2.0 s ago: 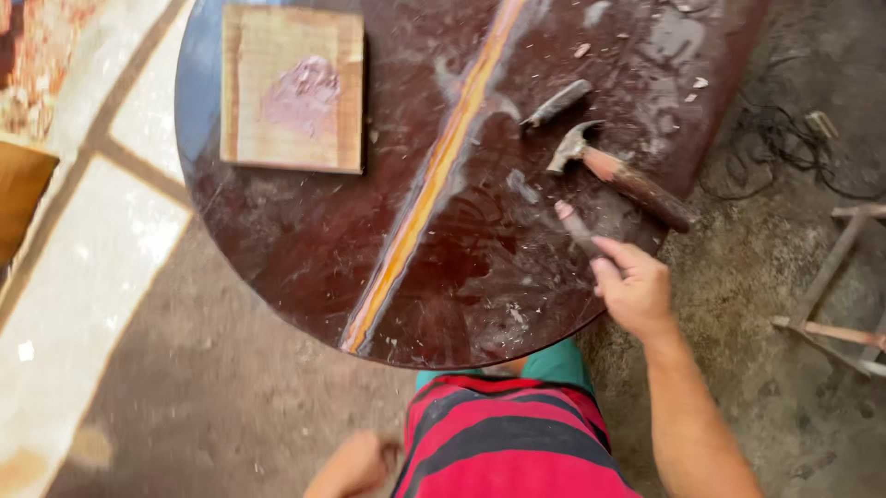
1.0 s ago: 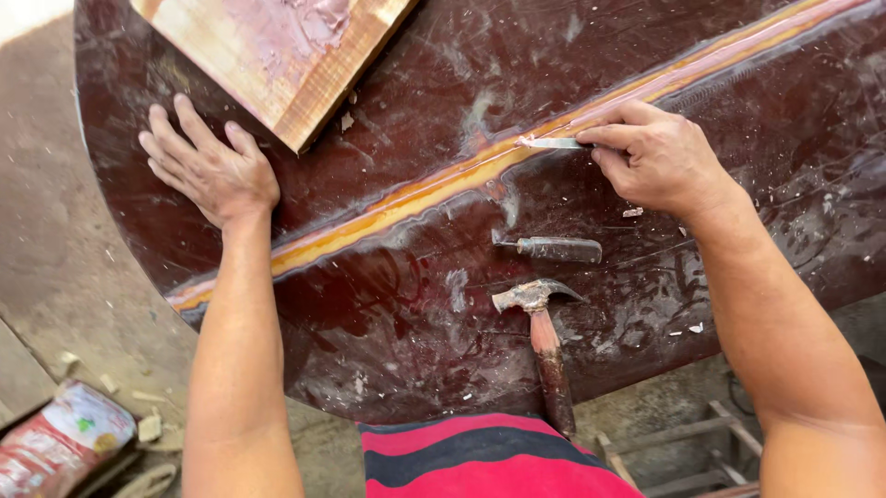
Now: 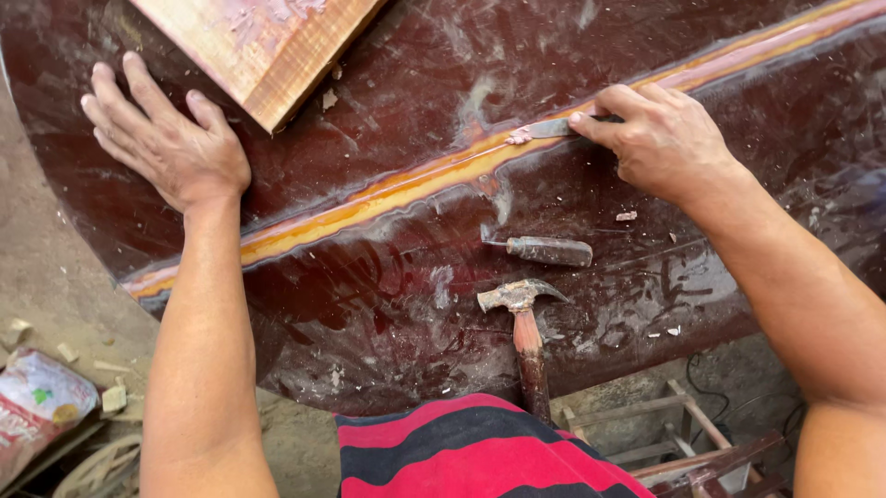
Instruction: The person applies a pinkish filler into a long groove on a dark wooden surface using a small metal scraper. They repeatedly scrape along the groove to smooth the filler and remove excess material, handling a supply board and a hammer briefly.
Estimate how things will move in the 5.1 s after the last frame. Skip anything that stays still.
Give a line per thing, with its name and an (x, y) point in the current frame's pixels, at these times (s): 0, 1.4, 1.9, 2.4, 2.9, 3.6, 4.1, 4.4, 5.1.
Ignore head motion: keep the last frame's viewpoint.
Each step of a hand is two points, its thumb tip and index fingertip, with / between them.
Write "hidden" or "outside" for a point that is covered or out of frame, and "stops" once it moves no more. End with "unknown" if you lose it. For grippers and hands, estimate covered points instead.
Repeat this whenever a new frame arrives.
narrow metal putty knife: (548, 129) (834, 285) (690, 248) (541, 210) (562, 184) (541, 174) (508, 179) (528, 182) (458, 200)
claw hammer with wooden handle: (529, 346) (529, 346) (570, 314) (708, 305) stops
left hand: (193, 112)/(131, 67) (203, 92)/(149, 51) (180, 105)/(111, 71) (195, 104)/(128, 70) (194, 110)/(128, 74) (196, 106)/(128, 70) (194, 104)/(125, 68) (195, 104)/(125, 65) (192, 101)/(120, 61)
right hand: (626, 143)/(579, 122) (740, 296)/(764, 301) (558, 316)/(582, 306) (569, 230)/(584, 198) (572, 226)/(569, 198) (559, 215)/(561, 193) (514, 230)/(515, 205) (534, 232)/(533, 207) (483, 248)/(481, 221)

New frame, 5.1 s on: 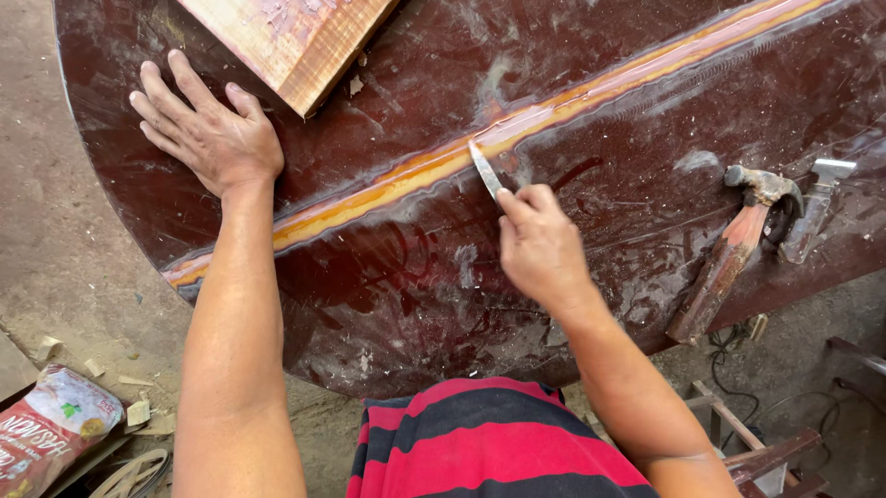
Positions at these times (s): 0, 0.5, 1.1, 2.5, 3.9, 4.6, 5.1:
narrow metal putty knife: (486, 172) (482, 182) (592, 141) (604, 112) (536, 158) (468, 189) (529, 153)
right hand: (512, 216)/(509, 191) (520, 203)/(511, 180) (612, 172)/(607, 153) (648, 106)/(633, 103) (535, 200)/(539, 174) (497, 222)/(488, 198) (549, 191)/(540, 156)

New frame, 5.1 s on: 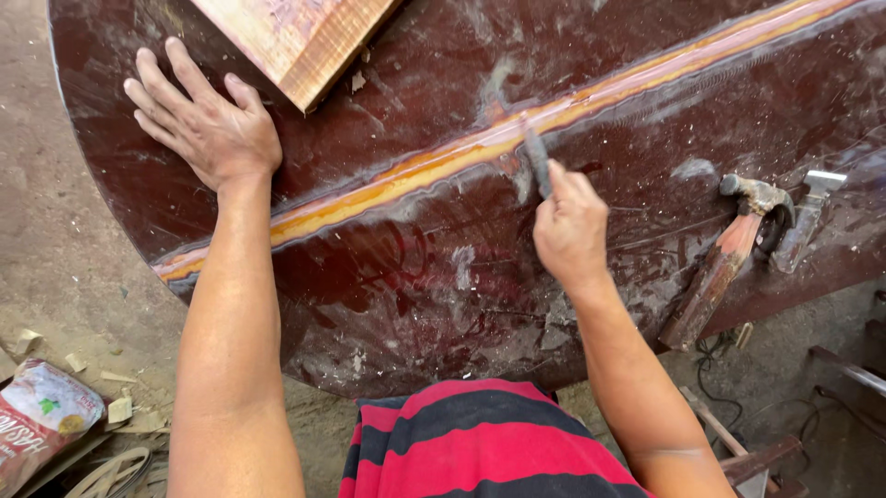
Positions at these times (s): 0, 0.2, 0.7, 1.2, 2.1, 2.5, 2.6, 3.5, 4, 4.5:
narrow metal putty knife: (536, 155) (493, 178) (506, 171) outside (428, 79) (613, 119) (595, 109) (587, 120) (594, 120) (611, 91)
left hand: (230, 83)/(168, 43) (229, 78)/(164, 36) (225, 72)/(157, 35) (242, 69)/(178, 30) (249, 63)/(204, 22) (289, 33)/outside (286, 32)/outside (288, 36)/(233, 7) (287, 41)/(233, 15) (288, 46)/(228, 9)
right hand: (554, 194)/(547, 159) (537, 206)/(528, 173) (525, 220)/(523, 179) (413, 14)/outside (471, 115)/(457, 80) (662, 129)/(645, 110) (655, 121)/(635, 108) (664, 125)/(620, 112) (659, 122)/(627, 112) (686, 86)/(647, 83)

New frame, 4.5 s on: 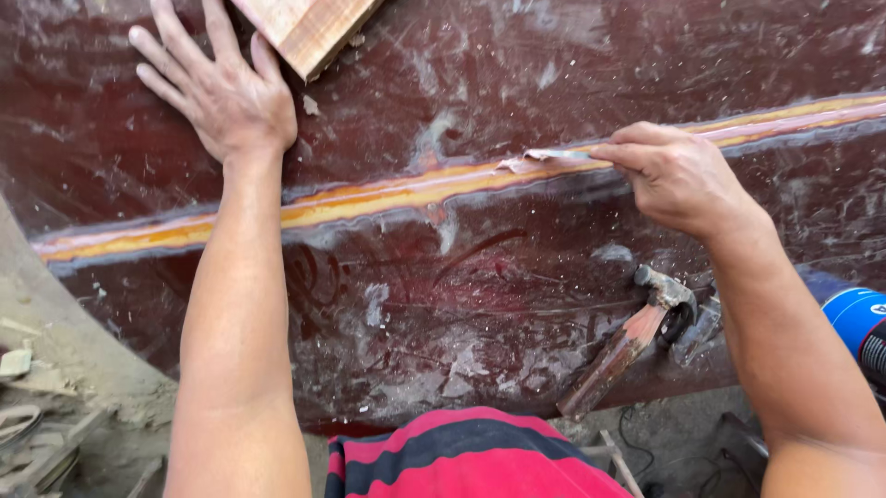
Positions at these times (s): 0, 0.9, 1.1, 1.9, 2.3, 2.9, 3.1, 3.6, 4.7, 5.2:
narrow metal putty knife: (562, 155) (555, 144) (573, 153) (508, 193) (497, 195) (569, 184) (570, 181) (594, 170) (600, 175) (527, 187)
left hand: (258, 43)/outside (249, 28)/outside (250, 23)/outside (261, 29)/outside (258, 29)/outside stops
right hand: (626, 165)/(594, 155) (600, 183)/(585, 156) (602, 195)/(599, 169) (501, 237)/(508, 211) (514, 245)/(512, 219) (579, 228)/(578, 202) (575, 227)/(579, 200) (601, 218)/(605, 192) (603, 220)/(607, 190) (523, 235)/(529, 205)

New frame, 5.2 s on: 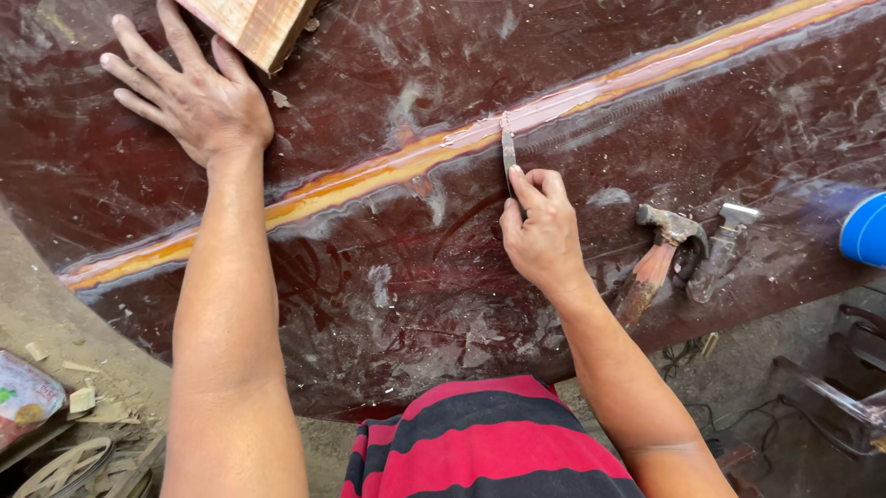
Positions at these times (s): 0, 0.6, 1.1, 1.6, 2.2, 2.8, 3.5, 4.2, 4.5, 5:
narrow metal putty knife: (508, 151) (448, 169) (452, 179) (584, 150) (553, 164) (469, 196) (478, 188) (590, 136) (620, 121) (562, 141)
right hand: (512, 200)/(512, 168) (451, 223)/(453, 188) (479, 222)/(471, 190) (598, 191)/(589, 161) (570, 201)/(564, 169) (490, 232)/(483, 199) (491, 236)/(491, 191) (602, 181)/(599, 148) (634, 165)/(632, 133) (583, 181)/(576, 152)

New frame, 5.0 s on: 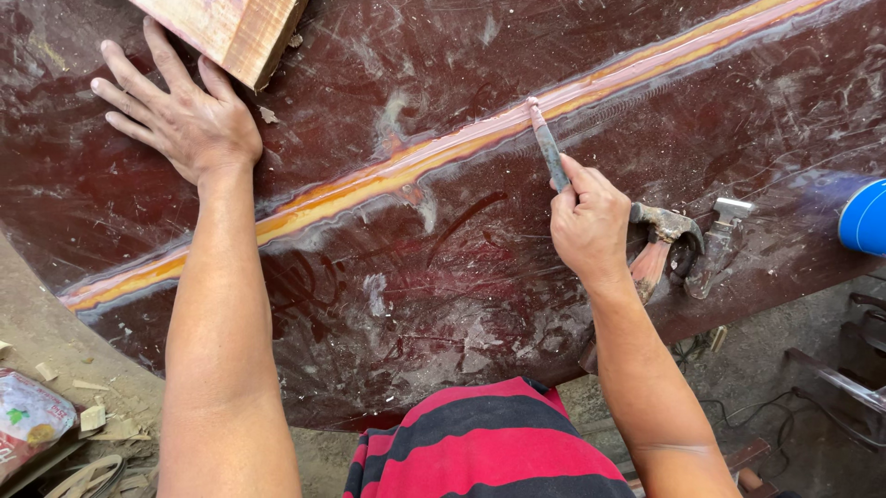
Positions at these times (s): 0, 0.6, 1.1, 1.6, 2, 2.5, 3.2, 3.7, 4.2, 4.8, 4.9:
narrow metal putty knife: (547, 144) (470, 179) (509, 162) (536, 164) (608, 138) (557, 139) (403, 202) (413, 250) (418, 236) (408, 217) (422, 212)
left hand: (203, 61)/(146, 25) (209, 64)/(149, 27) (203, 66)/(142, 30) (198, 64)/(140, 29) (199, 61)/(140, 25) (206, 59)/(144, 27) (207, 54)/(155, 22) (304, 159)/(311, 120) outside (151, 39)/outside (146, 37)/outside
right hand: (570, 182)/(562, 154) (496, 218)/(488, 186) (526, 214)/(519, 179) (548, 209)/(549, 174) (609, 185)/(610, 152) (576, 181)/(566, 149) (432, 247)/(427, 227) (429, 295)/(429, 274) (434, 287)/(434, 266) (423, 258)/(423, 234) (435, 254)/(435, 230)

